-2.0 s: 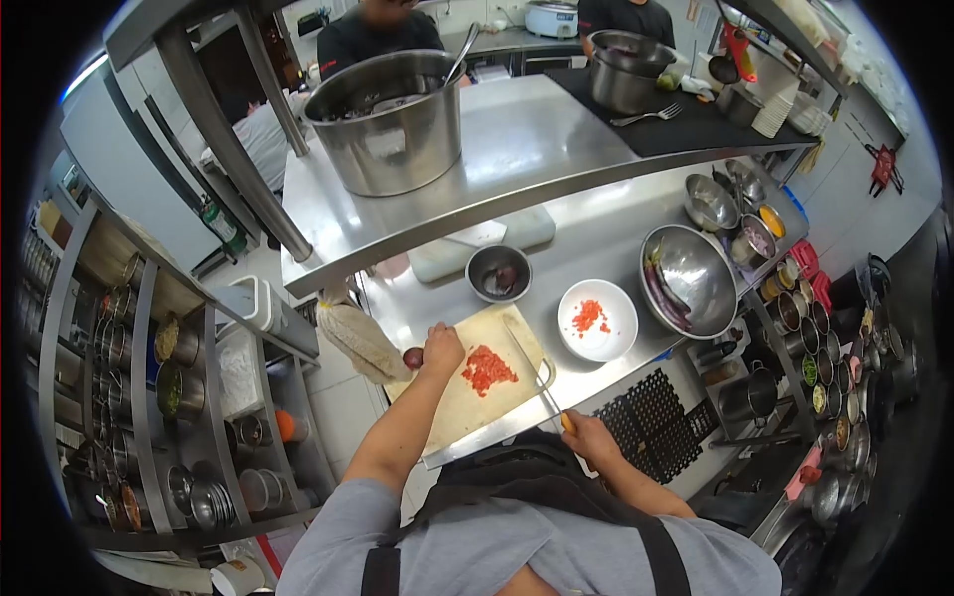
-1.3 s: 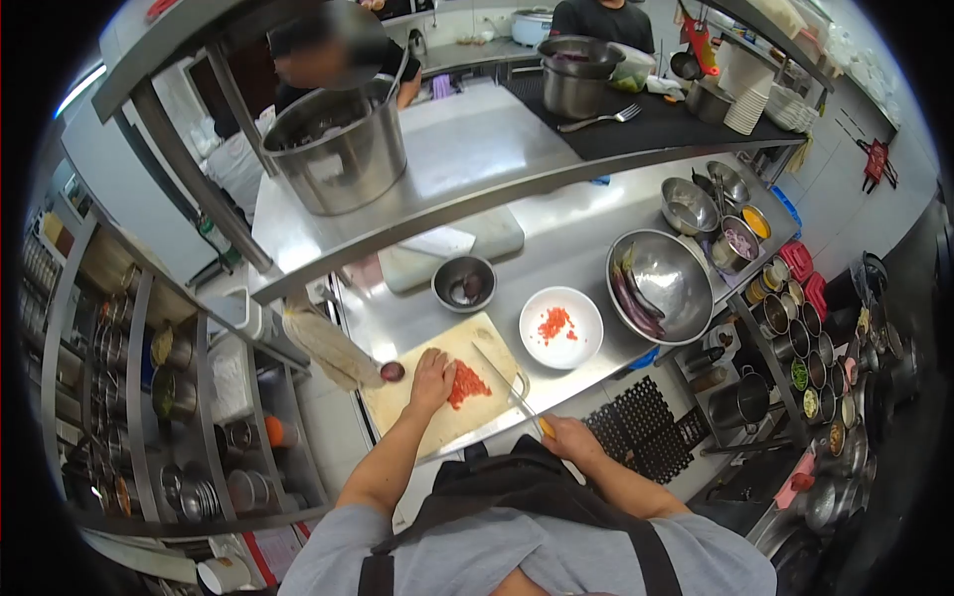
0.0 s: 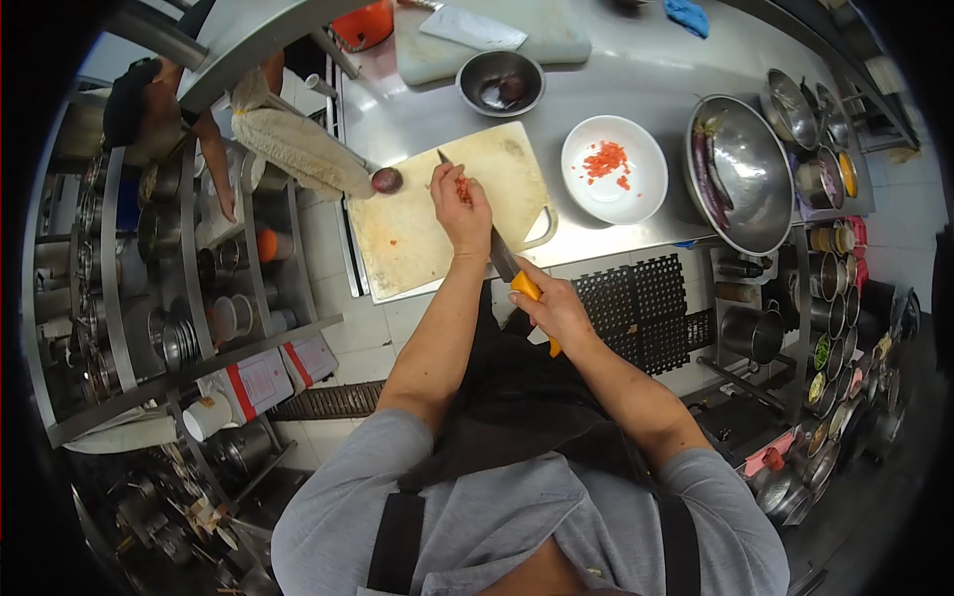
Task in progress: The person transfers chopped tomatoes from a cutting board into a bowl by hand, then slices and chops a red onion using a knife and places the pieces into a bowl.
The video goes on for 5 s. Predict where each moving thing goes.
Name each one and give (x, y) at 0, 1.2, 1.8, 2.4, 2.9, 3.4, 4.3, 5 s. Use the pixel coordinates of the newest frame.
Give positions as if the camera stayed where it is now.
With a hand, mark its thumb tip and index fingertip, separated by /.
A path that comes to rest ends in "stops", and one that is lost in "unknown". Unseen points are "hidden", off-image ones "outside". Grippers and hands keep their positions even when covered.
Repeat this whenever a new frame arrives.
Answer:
large knife with yellow handle: (505, 262) (564, 289) (520, 300) (651, 302) (582, 306) (511, 303) (652, 330) (619, 290)
pile of chopped tomato: (465, 191) (614, 171) stops
small steel bowl: (501, 83) (501, 83) (501, 83) (501, 83) (501, 83) (501, 83) (500, 82) (466, 94)
left hand: (471, 181)/(463, 168) (434, 191)/(432, 185) (460, 250)/(456, 227) (612, 149)/(621, 143) (435, 202)/(439, 197) (436, 233)/(434, 221) (553, 77)/(556, 65) (513, 108)/(524, 87)
right hand: (514, 298)/(519, 258) (581, 334)/(585, 302) (543, 336)/(543, 303) (644, 351)/(659, 317) (594, 350)/(604, 317) (533, 339)/(529, 304) (640, 384)/(656, 354) (608, 340)/(627, 314)

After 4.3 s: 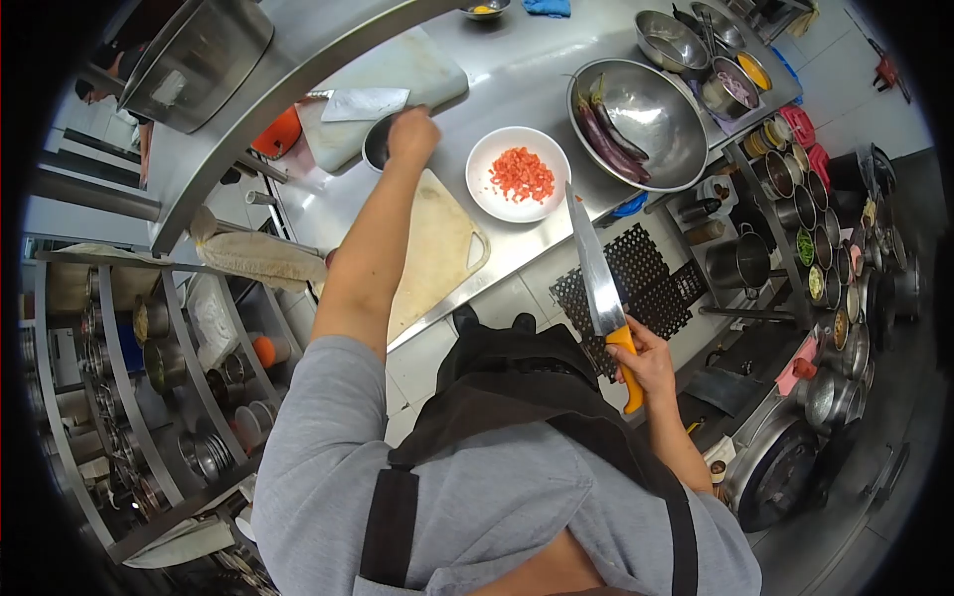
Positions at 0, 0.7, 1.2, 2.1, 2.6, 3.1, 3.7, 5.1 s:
large knife with yellow handle: (602, 298) (556, 276) (552, 299) (366, 192) (368, 201) (357, 195) (357, 182) (351, 178)
red onion: hidden hidden hidden (355, 197) (355, 191) (341, 189) (352, 194) (335, 180)
small steel bowl: (394, 143) (374, 165) stops
left hand: (435, 120)/(434, 108) (411, 161)/(413, 139) (490, 179)/(518, 164) (368, 208)/(362, 183) (367, 204)/(358, 181) (351, 199)/(344, 180) (364, 201)/(358, 180) (348, 184)/(337, 167)
right hand: (610, 350)/(618, 318) (561, 323)/(574, 294) (553, 352)/(565, 322) (399, 224)/(405, 202) (398, 234)/(406, 211) (376, 222)/(384, 199) (350, 196)/(370, 183) (356, 196)/(360, 176)

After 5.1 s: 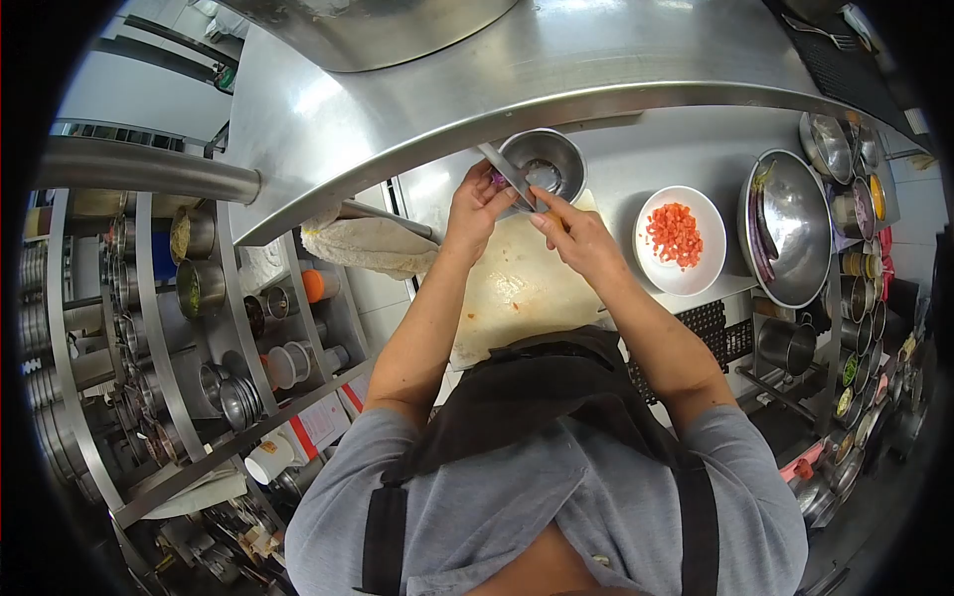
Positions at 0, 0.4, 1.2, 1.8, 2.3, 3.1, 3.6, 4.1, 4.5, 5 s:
large knife with yellow handle: (526, 189) (531, 198) (559, 189) (527, 210) (571, 187) (532, 199) (552, 182) (535, 183) (525, 193) (559, 181)
red onion: (501, 179) (496, 171) (519, 191) (540, 210) (533, 210) (519, 207) (520, 191) (513, 184) (521, 181) (521, 190)
left hand: (517, 190)/(501, 159) (513, 179)/(495, 148) (519, 204)/(522, 172) (540, 221)/(552, 200) (534, 229)/(540, 191) (531, 215)/(529, 189) (513, 206)/(515, 171) (523, 194)/(513, 166) (528, 192)/(515, 169) (523, 203)/(524, 174)
right hand: (533, 218)/(534, 188) (545, 235)/(546, 209) (553, 220)/(566, 192) (551, 260)/(559, 204) (562, 220)/(564, 193) (549, 237)/(544, 192) (544, 209)/(551, 176) (551, 219)/(556, 171) (552, 229)/(548, 171) (557, 208)/(545, 177)

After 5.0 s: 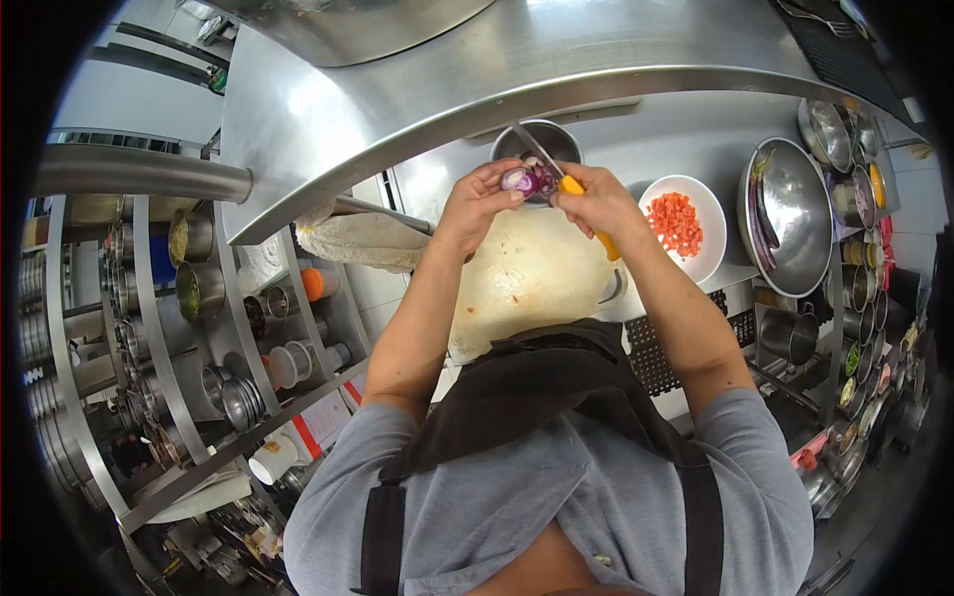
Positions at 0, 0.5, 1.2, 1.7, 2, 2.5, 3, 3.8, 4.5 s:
large knife with yellow handle: (556, 171) (536, 168) (532, 182) (548, 169) (526, 177) (541, 180) (530, 175) (550, 172) (517, 181)
left hand: (520, 195)/(520, 165) (517, 182)/(512, 155) (516, 195)/(517, 164) (499, 184)/(511, 158) (507, 174)/(507, 156) (512, 183)/(512, 162) (513, 184)/(508, 159) (509, 192)/(511, 164) (521, 181)/(515, 162)
right hand: (554, 199)/(542, 168) (543, 205)/(545, 156) (540, 212)/(534, 177) (543, 197)/(549, 164) (537, 214)/(542, 159) (537, 208)/(531, 176) (532, 210)/(547, 170) (541, 205)/(533, 172) (535, 217)/(538, 162)

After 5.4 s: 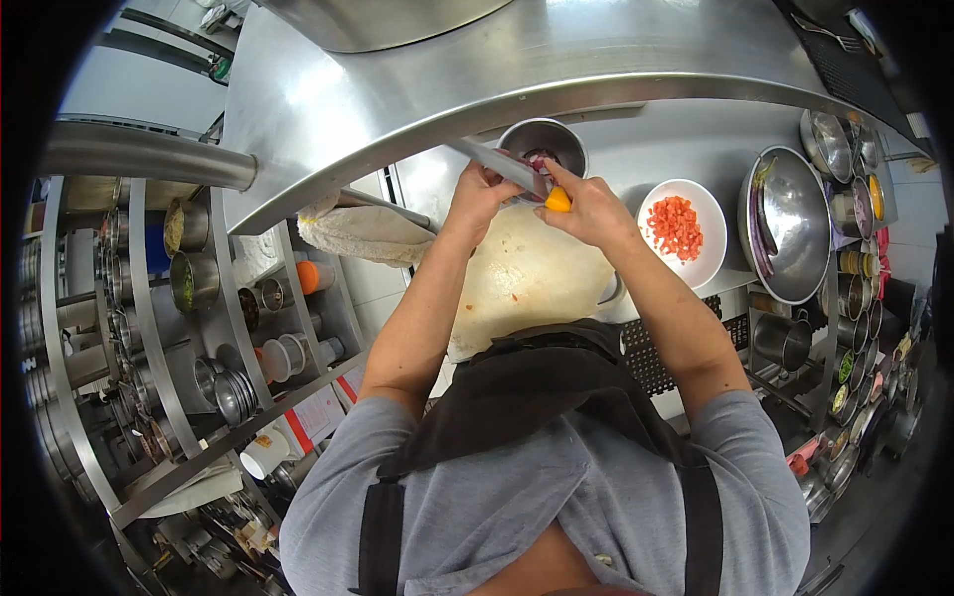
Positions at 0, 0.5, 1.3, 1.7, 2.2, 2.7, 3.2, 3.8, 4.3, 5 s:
large knife with yellow handle: (525, 177) (525, 176) (523, 176) (524, 176) (567, 163) (533, 172) (523, 180) (567, 169) (568, 168) (644, 215)
red onion: (507, 171) (508, 174) (511, 173) (512, 177) (517, 176) (511, 174) (512, 172) (516, 181) (521, 195) (569, 246)
left hand: (526, 182)/(512, 154) (530, 189)/(517, 155) (535, 190)/(517, 153) (542, 192)/(524, 156) (519, 193)/(517, 135) (520, 190)/(510, 136) (516, 189)/(509, 138) (512, 192)/(501, 132) (523, 205)/(513, 176) (523, 243)/(534, 223)
right hand: (539, 213)/(547, 158) (547, 206)/(539, 161) (547, 214)/(552, 160) (545, 210)/(544, 159) (552, 182)/(553, 153) (542, 204)/(543, 156) (538, 211)/(531, 166) (552, 190)/(557, 156) (552, 186)/(561, 152) (629, 249)/(642, 215)

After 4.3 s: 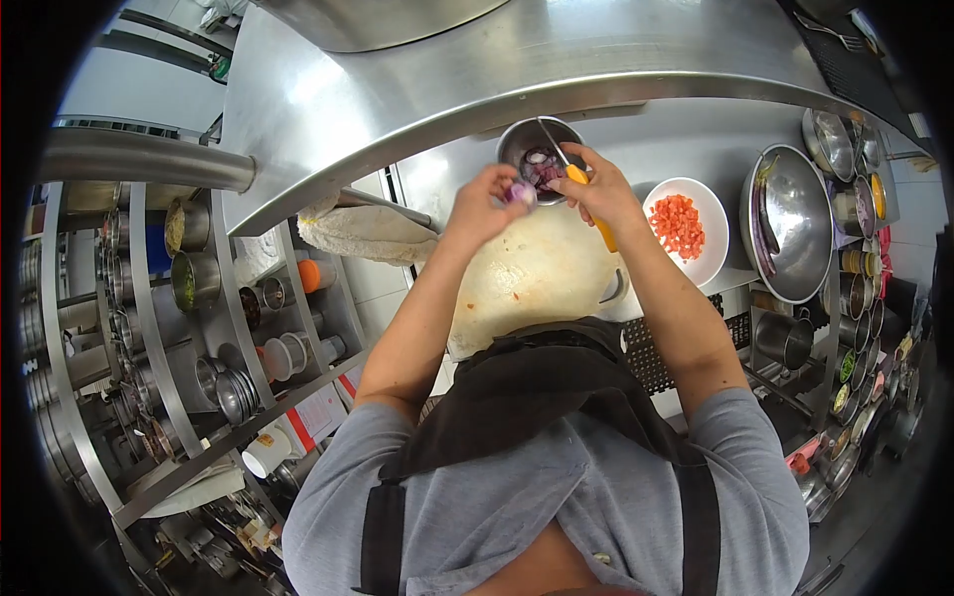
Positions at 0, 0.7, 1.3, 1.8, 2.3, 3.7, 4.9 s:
large knife with yellow handle: (569, 167) (646, 214) (663, 238) (668, 241) (686, 241) (628, 291) (544, 232)
red onion: (522, 194) (573, 245) stops
red onion: (469, 247) (469, 247) (469, 247) (469, 247) (469, 247) (469, 247) (522, 212)
left hand: (524, 204)/(515, 175) (524, 242)/(536, 222) (548, 227)/(545, 226) (545, 145)/(540, 136) (619, 216)/(613, 211) (507, 210)/(497, 184) (514, 202)/(513, 189)
right hand: (554, 185)/(563, 151) (631, 248)/(644, 214) (649, 279)/(661, 248) (653, 279)/(664, 249) (669, 279)/(682, 249) (618, 303)/(628, 270) (572, 293)/(576, 261)

